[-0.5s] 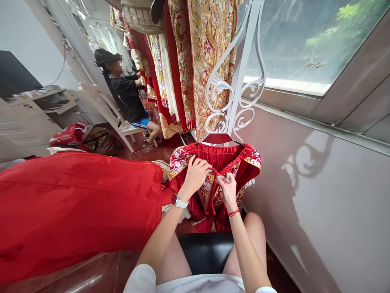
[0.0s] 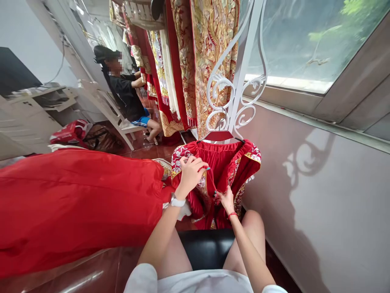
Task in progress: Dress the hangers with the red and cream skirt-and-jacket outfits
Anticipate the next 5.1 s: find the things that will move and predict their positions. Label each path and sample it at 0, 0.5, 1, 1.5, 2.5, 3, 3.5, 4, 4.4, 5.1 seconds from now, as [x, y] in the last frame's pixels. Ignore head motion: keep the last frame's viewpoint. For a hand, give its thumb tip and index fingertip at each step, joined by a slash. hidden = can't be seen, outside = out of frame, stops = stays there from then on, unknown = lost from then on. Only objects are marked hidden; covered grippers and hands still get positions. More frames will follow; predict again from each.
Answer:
red embroidered drawstring skirt: [217, 181] [217, 180] [211, 197] [215, 208] [215, 189] [220, 189] [220, 185] [220, 183] [215, 185] [211, 181]
left hand: [204, 168]/[207, 170] [186, 152]/[188, 141] [175, 184]/[183, 175] [179, 204]/[185, 193] [174, 157]/[183, 149] [191, 149]/[191, 147] [191, 147]/[190, 146] [188, 146]/[187, 145] [184, 150]/[185, 146] [201, 144]/[201, 131]
right hand: [217, 188]/[223, 186] [254, 150]/[251, 143] [240, 177]/[242, 180] [251, 184]/[250, 183] [249, 158]/[256, 142] [250, 160]/[253, 146] [267, 174]/[260, 167] [269, 142]/[264, 134] [243, 164]/[237, 148] [226, 163]/[224, 148]

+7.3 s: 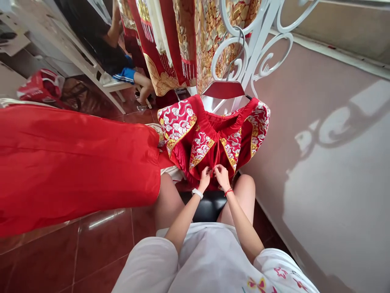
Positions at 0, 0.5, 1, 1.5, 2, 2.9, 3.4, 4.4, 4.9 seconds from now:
left hand: [213, 169]/[212, 169] [212, 170]/[212, 168] [211, 172]/[210, 170] [205, 175]/[206, 170] [207, 170]/[206, 170] [206, 174]/[211, 172] [214, 162]/[215, 155] unknown
right hand: [215, 167]/[213, 169] [213, 169]/[213, 170] [211, 170]/[214, 175] [210, 171]/[209, 174] [216, 156]/[215, 158] [221, 154]/[221, 159] [217, 150]/[221, 159] [275, 117]/[269, 111] [264, 125]/[271, 109]

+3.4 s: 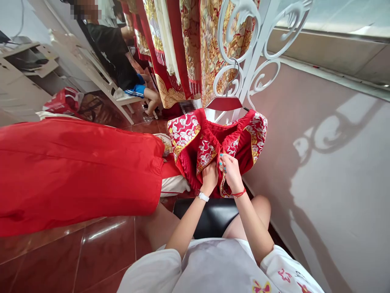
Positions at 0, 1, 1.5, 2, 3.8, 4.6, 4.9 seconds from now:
red embroidered drawstring skirt: [217, 150] [223, 154] [221, 155] [218, 152] [220, 157] stops
right hand: [220, 156]/[224, 164] [271, 125]/[265, 121] [262, 133]/[268, 119] [254, 151]/[255, 142] [219, 136]/[219, 139] [214, 132]/[222, 132] [212, 132]/[221, 134]

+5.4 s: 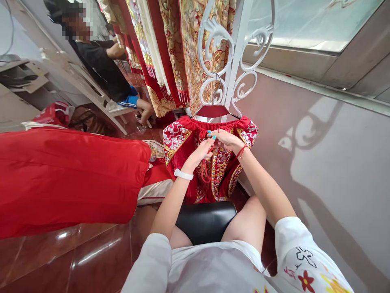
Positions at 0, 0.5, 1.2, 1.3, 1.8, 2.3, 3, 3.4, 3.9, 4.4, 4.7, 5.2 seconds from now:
left hand: [217, 137]/[213, 145] [219, 142]/[218, 155] [218, 150]/[210, 157] [218, 150]/[210, 156] [217, 152]/[215, 159] [209, 146]/[207, 152] [216, 127]/[219, 130] [176, 120]/[176, 114] [120, 149]/[83, 137] [165, 164]/[167, 165] [159, 160]/[162, 162] [167, 156]/[142, 143]
right hand: [205, 137]/[210, 138] [205, 133]/[208, 133] [216, 141]/[210, 145] [213, 141]/[206, 142] [210, 143]/[203, 139] [215, 137]/[214, 143] [220, 139]/[213, 142] [232, 141]/[225, 143] [237, 138]/[229, 141] [234, 132]/[230, 133] [238, 134]/[231, 134] [238, 130]/[229, 125]

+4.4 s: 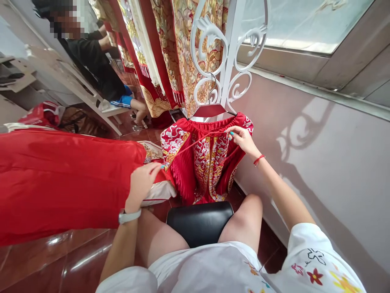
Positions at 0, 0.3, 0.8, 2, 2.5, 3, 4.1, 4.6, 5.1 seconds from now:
left hand: [160, 165]/[162, 166] [154, 161]/[157, 163] [162, 157]/[134, 144] [208, 137]/[204, 144] [191, 135]/[190, 138] [206, 135]/[210, 127] [201, 132]/[202, 134] [201, 136]/[198, 140] [196, 138]/[198, 138]
right hand: [230, 132]/[226, 134] [234, 134]/[227, 134] [234, 131]/[225, 125] [233, 132]/[225, 127] [233, 138]/[225, 139] [211, 129]/[211, 134] [226, 126]/[227, 133] [225, 130]/[230, 135] [232, 134]/[232, 137]

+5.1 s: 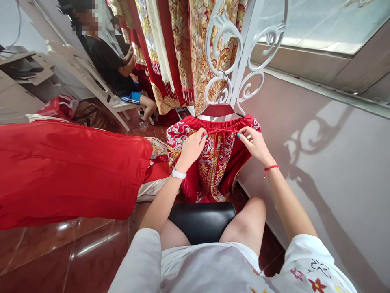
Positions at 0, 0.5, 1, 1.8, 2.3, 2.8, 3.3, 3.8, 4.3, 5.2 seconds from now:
plain red garment: [70, 171] [70, 171] [70, 171] [70, 171] [83, 159] [96, 148] [108, 137] [160, 137] [163, 154] [187, 113]
left hand: [204, 137]/[206, 137] [176, 120]/[178, 123] [172, 119]/[172, 125] [162, 135]/[161, 126] unknown
right hand: [240, 134]/[240, 137] [253, 125]/[253, 120] [257, 119]/[256, 126] [258, 133]/[254, 123] [262, 152]/[255, 149] [261, 147]/[260, 136] [244, 129]/[243, 128] [248, 129]/[250, 131] [247, 130]/[251, 132] [243, 131]/[244, 133]

